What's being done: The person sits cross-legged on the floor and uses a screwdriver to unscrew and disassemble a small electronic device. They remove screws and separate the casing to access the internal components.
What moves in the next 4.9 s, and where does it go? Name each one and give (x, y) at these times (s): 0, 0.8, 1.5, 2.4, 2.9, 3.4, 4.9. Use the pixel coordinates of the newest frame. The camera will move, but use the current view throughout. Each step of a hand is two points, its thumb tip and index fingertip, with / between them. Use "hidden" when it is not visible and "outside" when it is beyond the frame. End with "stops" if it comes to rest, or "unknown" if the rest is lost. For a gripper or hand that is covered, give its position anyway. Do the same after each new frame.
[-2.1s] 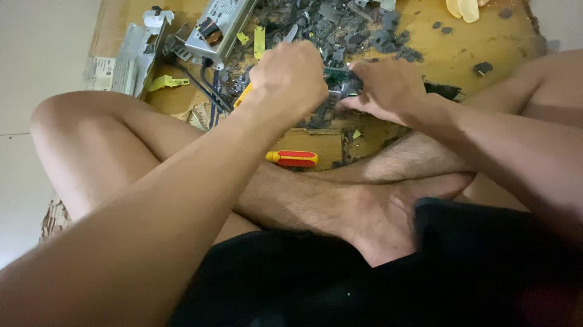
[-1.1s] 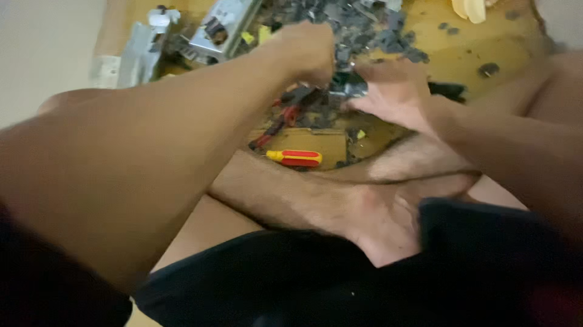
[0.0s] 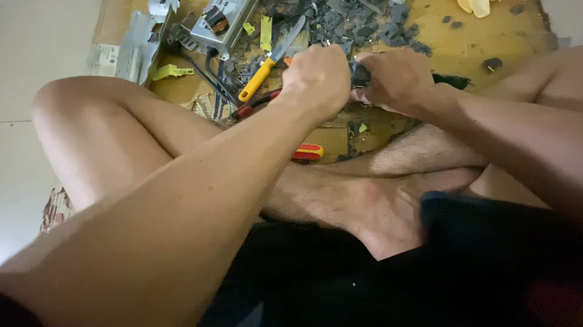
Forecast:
left hand: (322, 82)/(331, 82) (321, 87)/(322, 93) (319, 69)/(318, 76) (322, 84)/(327, 87) (324, 87)/(330, 88) (313, 73)/(312, 78) (321, 72)/(308, 76)
right hand: (352, 94)/(370, 79) (350, 79)/(364, 70) (353, 100)/(366, 72) (356, 54)/(380, 75) (356, 53)/(375, 76) (339, 95)/(360, 63) (349, 90)/(362, 75)

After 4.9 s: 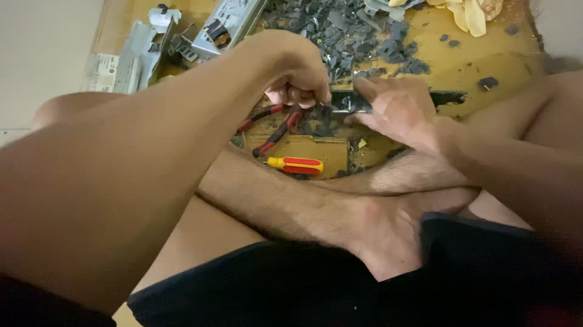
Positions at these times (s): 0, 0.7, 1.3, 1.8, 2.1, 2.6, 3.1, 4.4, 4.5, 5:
green circuit board with dark components: (357, 101) (353, 94) (356, 102) (356, 100) (356, 102) (355, 100) (357, 101) (358, 102) (359, 102) (438, 103)
left hand: (325, 92)/(312, 96) (331, 107)/(334, 113) (329, 106)/(313, 115) (332, 104)/(311, 116) (332, 103)/(321, 110) (329, 113)/(328, 117) (309, 106)/(334, 119) (338, 110)/(319, 115) (343, 103)/(322, 103) (354, 107)/(353, 113)
right hand: (352, 110)/(365, 95) (352, 88)/(369, 96) (344, 121)/(363, 95) (348, 120)/(367, 91) (349, 117)/(364, 91) (351, 113)/(362, 97) (353, 116)/(367, 93) (358, 112)/(364, 99) (354, 114)/(362, 92) (367, 104)/(378, 104)

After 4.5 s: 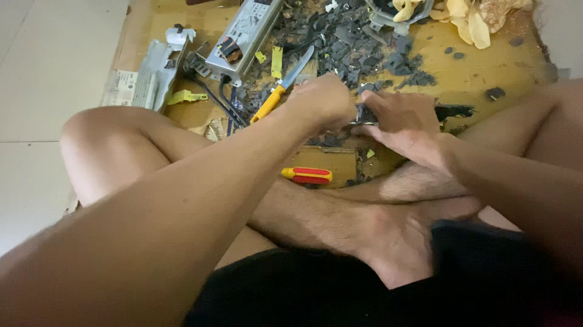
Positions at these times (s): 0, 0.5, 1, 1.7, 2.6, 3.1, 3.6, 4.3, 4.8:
green circuit board with dark components: (366, 114) (445, 114) (368, 103) (368, 100) (366, 99) (369, 98) (370, 100) (372, 92) (370, 60)
thin metal screwdriver: hidden hidden hidden (349, 112) hidden hidden hidden (310, 99) (310, 102)
left hand: (351, 115)/(330, 115) (362, 119)/(360, 124) (349, 99)/(336, 102) (349, 119)/(351, 119) (343, 100)/(334, 110) (333, 98)/(335, 109) (329, 100)/(331, 100) (309, 108)/(306, 97) (310, 114)/(317, 113)
right hand: (362, 125)/(369, 104) (374, 115)/(386, 115) (362, 118)/(370, 97) (372, 91)/(380, 100) (354, 117)/(371, 101) (360, 115)/(376, 102) (355, 120)/(374, 98) (373, 94)/(371, 94) (365, 23)/(347, 50)

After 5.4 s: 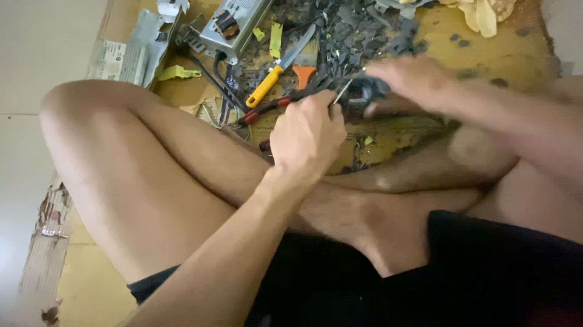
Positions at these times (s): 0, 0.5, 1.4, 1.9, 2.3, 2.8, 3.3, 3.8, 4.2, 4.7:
green circuit board with dark components: (373, 89) (376, 96) (377, 93) (378, 86) (376, 90) (377, 92) (378, 110) (387, 88) (383, 102) (382, 105)
thin metal screwdriver: (339, 96) (358, 107) hidden hidden hidden hidden hidden (324, 124) (326, 123) (334, 115)
left hand: (333, 108)/(330, 119) (340, 98)/(333, 96) (360, 97)/(348, 84) (351, 86)/(347, 95) (340, 91)/(338, 90) (342, 100)/(344, 112) (342, 115)/(335, 120) (319, 130)/(323, 127) (320, 131)/(326, 130) (324, 121)/(329, 122)
right hand: (375, 99)/(374, 89) (361, 121)/(385, 96) (368, 110)/(377, 81) (372, 106)/(379, 94) (360, 113)/(381, 89) (359, 115)/(384, 88) (376, 118)/(379, 101) (374, 115)/(392, 67) (388, 116)/(386, 86) (388, 120)/(379, 92)

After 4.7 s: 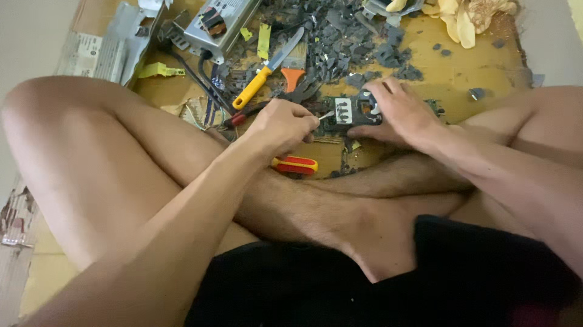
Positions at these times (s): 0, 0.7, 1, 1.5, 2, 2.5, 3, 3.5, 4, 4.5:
green circuit board with dark components: (368, 109) (371, 104) (369, 104) (367, 105) (370, 102) (369, 104) (368, 101) (366, 103) (385, 100) (388, 103)
thin metal screwdriver: (322, 118) (325, 112) (326, 110) (326, 108) (325, 110) (325, 112) (324, 111) (322, 110) (315, 107) (335, 121)
left hand: (312, 123)/(316, 124) (345, 122)/(341, 125) (316, 129)/(313, 134) (303, 143)/(301, 138) (345, 114)/(342, 117) (321, 119)/(327, 119) (339, 132)/(339, 136) (316, 119)/(315, 125) (317, 115)/(320, 117) (337, 126)/(342, 130)
right hand: (373, 124)/(365, 95) (356, 127)/(372, 88) (364, 114)/(372, 95) (353, 129)/(370, 92) (359, 121)/(372, 89) (373, 109)/(372, 93) (359, 124)/(370, 88) (365, 124)/(371, 91) (371, 128)/(377, 80) (348, 127)/(358, 97)

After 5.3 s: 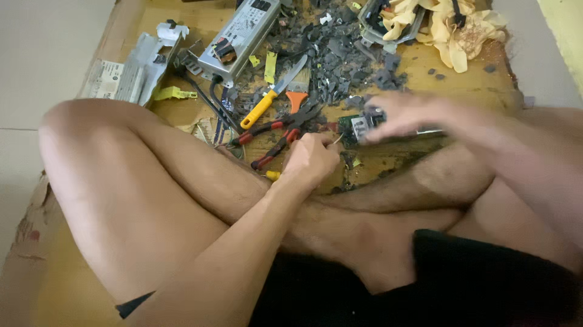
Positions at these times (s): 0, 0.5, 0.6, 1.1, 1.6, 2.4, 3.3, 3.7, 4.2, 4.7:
thin metal screwdriver: (335, 142) (342, 140) (342, 140) (348, 135) hidden hidden hidden (353, 133) hidden hidden
left hand: (334, 148)/(339, 156) (336, 145)/(343, 146) (337, 145)/(343, 146) (339, 140)/(343, 149) (348, 118)/(340, 126) (363, 127)/(356, 135) (352, 129)/(333, 140) (350, 131)/(329, 147) (354, 132)/(331, 145) (363, 140)/(355, 128)
right hand: (367, 142)/(368, 107) (383, 138)/(367, 113) (364, 141)/(372, 115) (358, 140)/(368, 114) (359, 141)/(373, 116) (361, 139)/(368, 112) (400, 127)/(381, 107) (367, 152)/(382, 106) (374, 144)/(376, 113) (368, 149)/(384, 112)

